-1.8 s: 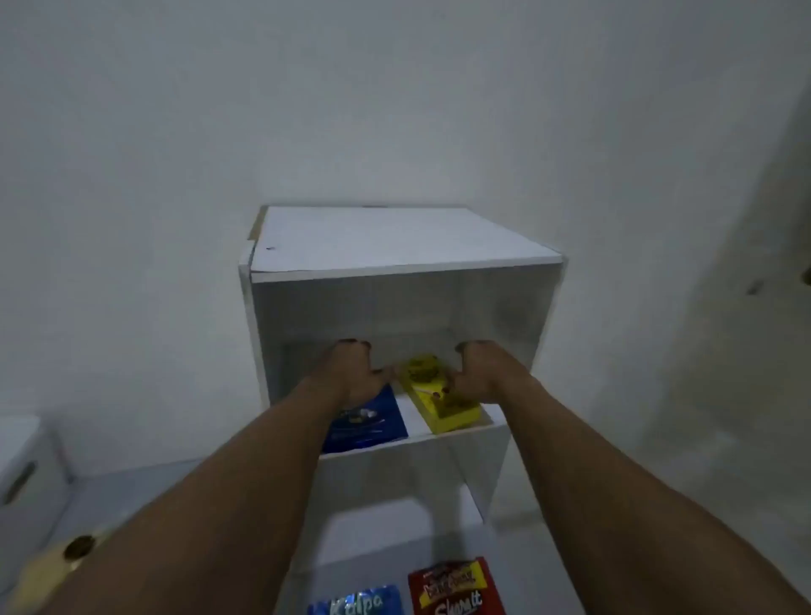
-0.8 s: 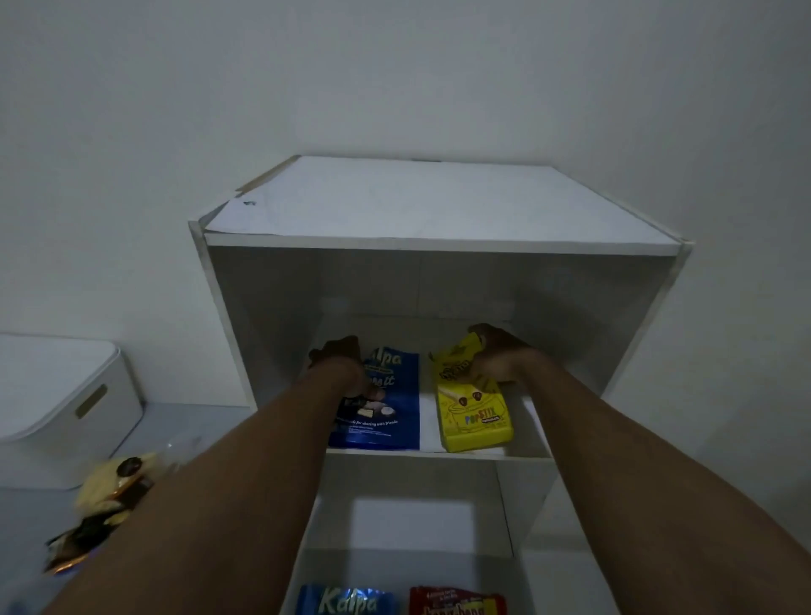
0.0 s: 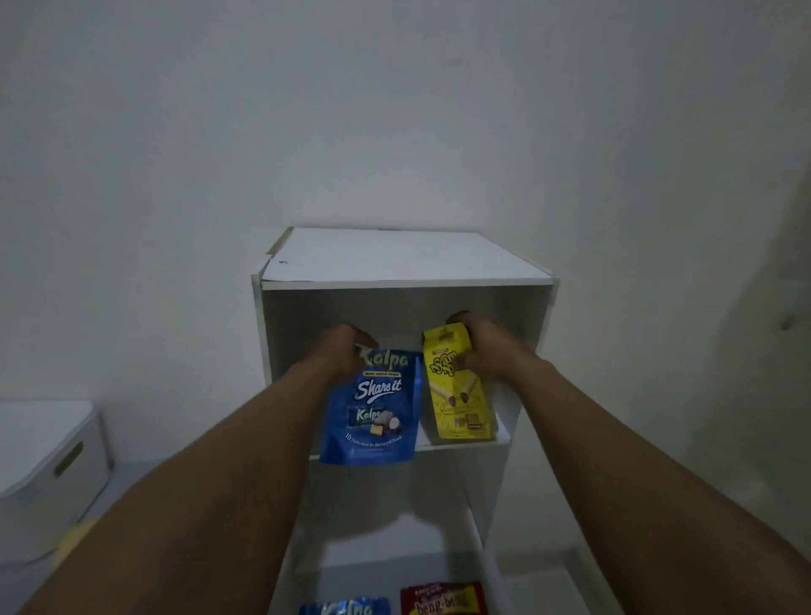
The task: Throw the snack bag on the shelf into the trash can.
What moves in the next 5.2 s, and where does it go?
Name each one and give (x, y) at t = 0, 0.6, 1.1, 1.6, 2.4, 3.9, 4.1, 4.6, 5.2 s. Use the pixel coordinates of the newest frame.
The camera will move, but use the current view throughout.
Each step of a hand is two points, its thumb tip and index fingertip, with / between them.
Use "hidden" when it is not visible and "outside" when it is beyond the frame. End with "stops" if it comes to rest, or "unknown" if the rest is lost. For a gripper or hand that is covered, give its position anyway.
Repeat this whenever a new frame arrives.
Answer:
blue Kalpa snack pouch: (374, 406) (466, 511) outside outside outside stops
yellow snack pouch: (456, 383) (628, 565) outside outside outside stops
blue Kalpa snack pouch: (345, 607) (345, 607) (345, 607) (345, 607) (345, 607) (345, 607) (345, 607) outside outside
red Beng-Beng snack pouch: (444, 600) (444, 600) (444, 600) (444, 600) (444, 600) (444, 600) (444, 600) outside outside
left hand: (371, 370)/(375, 348) (464, 476)/(484, 445) outside outside outside outside outside/(333, 596) outside (333, 609)/(330, 602)
right hand: (456, 365)/(450, 324) (666, 580)/(661, 506) outside outside outside outside/(450, 604) outside/(447, 574) outside/(443, 586) (429, 601)/(444, 577)

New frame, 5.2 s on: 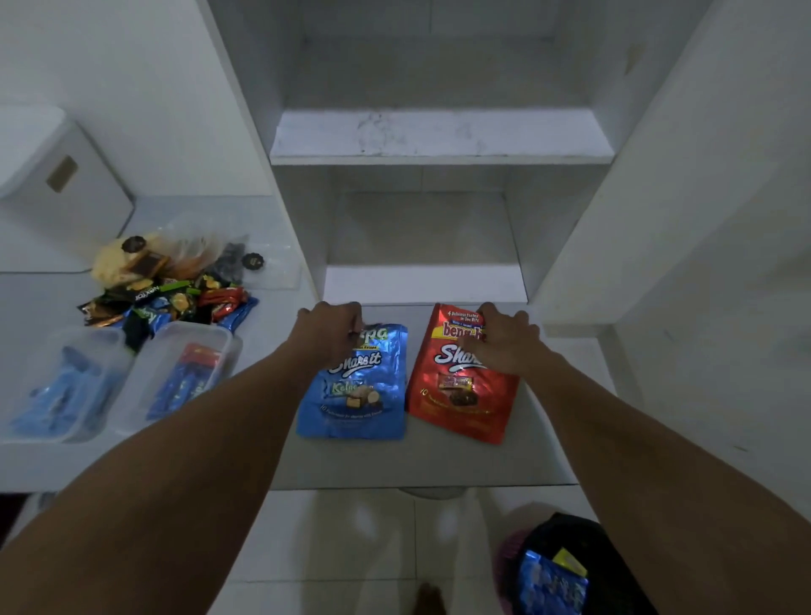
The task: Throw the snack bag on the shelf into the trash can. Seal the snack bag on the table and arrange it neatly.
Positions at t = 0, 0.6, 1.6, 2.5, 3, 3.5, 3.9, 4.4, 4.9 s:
blue Kalpa snack pouch: (357, 382) (403, 311) (650, 572) (568, 610) (568, 610) (568, 610) hidden hidden hidden
red Beng-Beng snack pouch: (465, 373) (553, 368) outside (555, 592) (555, 592) (555, 592) hidden hidden hidden
left hand: (357, 334)/(354, 328) (410, 272)/(448, 246) (699, 568)/(745, 548) (645, 599)/(632, 564) (711, 549)/(669, 472) (249, 359)/(245, 301) outside (17, 200)/(2, 172) (128, 215)/(142, 200)
right hand: (459, 339)/(479, 321) (586, 351)/(564, 299) outside outside outside (411, 402)/(503, 372) (104, 212)/(194, 186) (91, 182)/(147, 166) (155, 230)/(182, 222)

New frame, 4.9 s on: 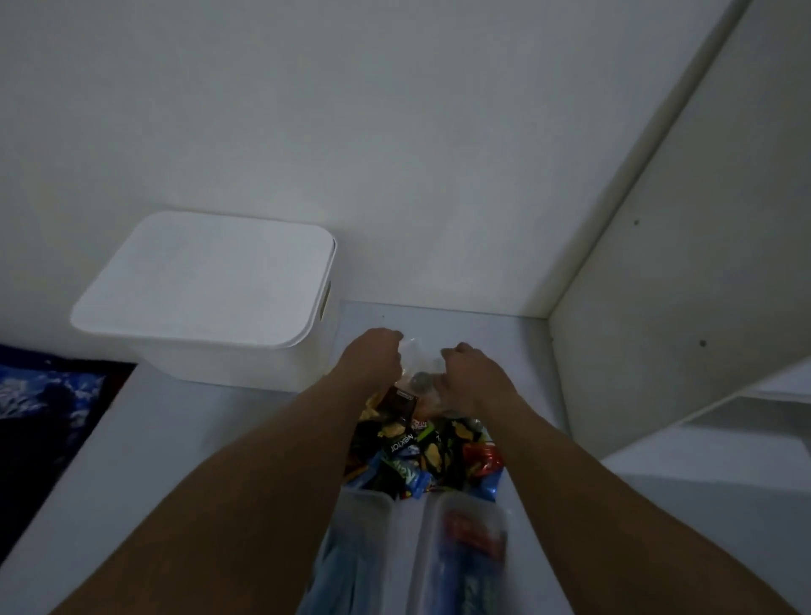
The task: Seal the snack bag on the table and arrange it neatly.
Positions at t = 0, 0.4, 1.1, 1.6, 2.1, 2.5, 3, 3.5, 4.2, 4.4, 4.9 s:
clear bag of yellow stick snacks: hidden (386, 369) (382, 366) (408, 288) (422, 213) (422, 201) (455, 159) (443, 103) (416, 107) (418, 111) (432, 115)
left hand: (395, 354)/(397, 332) (399, 352)/(405, 331) (387, 294)/(386, 300) (407, 196)/(398, 200) (414, 79)/(397, 91) (414, 53)/(398, 71) outside/(446, 24) outside outside outside outside
right hand: (432, 379)/(446, 364) (435, 391)/(444, 385) (453, 302)/(453, 318) (455, 192)/(462, 202) (482, 89)/(488, 98) (521, 79)/(523, 94) (535, 3)/(529, 21) outside outside (575, 14)/(557, 19) outside

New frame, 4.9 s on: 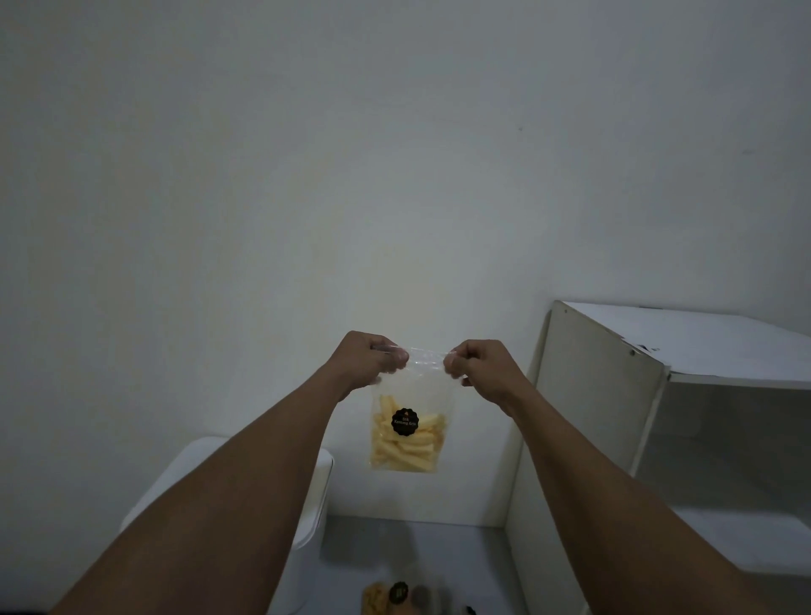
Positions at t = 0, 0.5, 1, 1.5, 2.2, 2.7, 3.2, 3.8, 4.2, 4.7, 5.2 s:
clear bag of yellow stick snacks: (408, 415) (409, 418) (409, 416) (408, 419) (394, 408) (399, 406) (390, 411) (397, 429) (400, 436) (401, 485) (391, 511)
left hand: (407, 357)/(405, 359) (414, 358)/(409, 363) (402, 355)/(399, 359) (411, 356)/(410, 361) (387, 339)/(388, 349) (396, 334)/(375, 342) (405, 358)/(406, 361) (394, 378)/(401, 380) (406, 387)/(408, 391) (392, 432)/(391, 452) (376, 469)/(369, 479)
right hand: (449, 360)/(448, 367) (432, 361)/(433, 366) (428, 359)/(431, 366) (426, 364)/(430, 372) (433, 361)/(432, 370) (438, 360)/(437, 363) (418, 366)/(424, 377) (415, 391)/(408, 396) (416, 425)/(417, 428) (428, 453)/(427, 451) (415, 487)/(416, 485)

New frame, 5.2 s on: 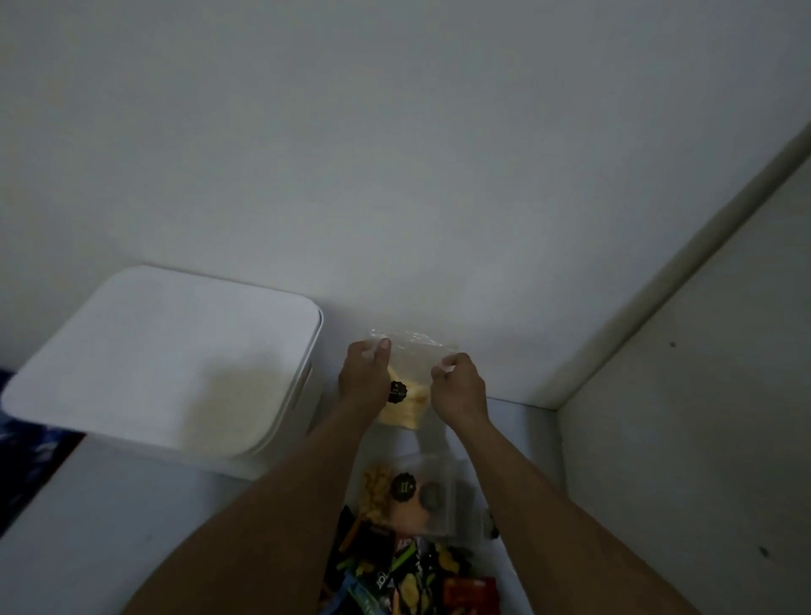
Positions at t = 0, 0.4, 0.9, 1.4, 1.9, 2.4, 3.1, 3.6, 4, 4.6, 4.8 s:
small clear bag of brown snacks: (394, 489) (394, 489) (394, 489) (393, 460) (348, 382) (287, 324) (326, 221) (364, 218) (414, 237) (385, 259) (331, 222)
left hand: (385, 338)/(376, 346) (380, 353)/(343, 344) (406, 461)/(416, 448) (386, 423)/(384, 435) (335, 329)/(343, 290) (274, 15)/(312, 69) outside outside outside outside outside
right hand: (442, 368)/(444, 362) (434, 388)/(451, 368) (428, 497)/(457, 448) (437, 464)/(440, 475) (414, 329)/(417, 311) (434, 97)/(451, 128) unknown

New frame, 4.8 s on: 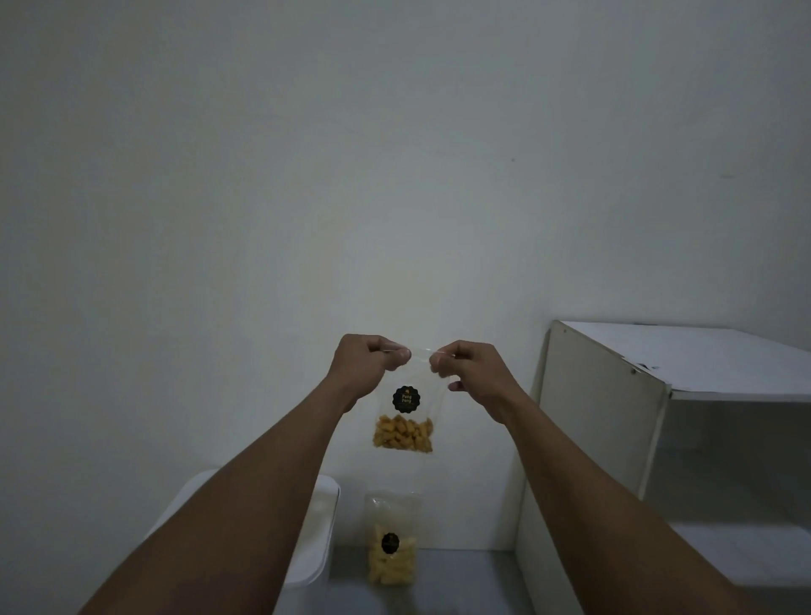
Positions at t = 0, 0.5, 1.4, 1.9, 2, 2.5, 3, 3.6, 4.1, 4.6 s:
small clear bag of brown snacks: (407, 401) (409, 402) (409, 404) (399, 407) (405, 412) (381, 436) (416, 484) (453, 532) (450, 543) (452, 547)
left hand: (408, 353)/(406, 356) (398, 356)/(396, 361) (405, 353)/(400, 365) (403, 373)/(407, 376) (404, 375)/(408, 378) (395, 392)/(399, 399) (395, 462)/(393, 460) (437, 517)/(440, 522) (432, 537)/(432, 534) (446, 596)/(452, 600)
right hand: (432, 360)/(434, 364) (429, 360)/(429, 366) (422, 365)/(421, 371) (420, 383)/(420, 392) (420, 388)/(418, 396) (400, 391)/(410, 411) (446, 473)/(433, 471) (473, 528)/(475, 521) (472, 544)/(474, 527) (457, 598)/(471, 600)

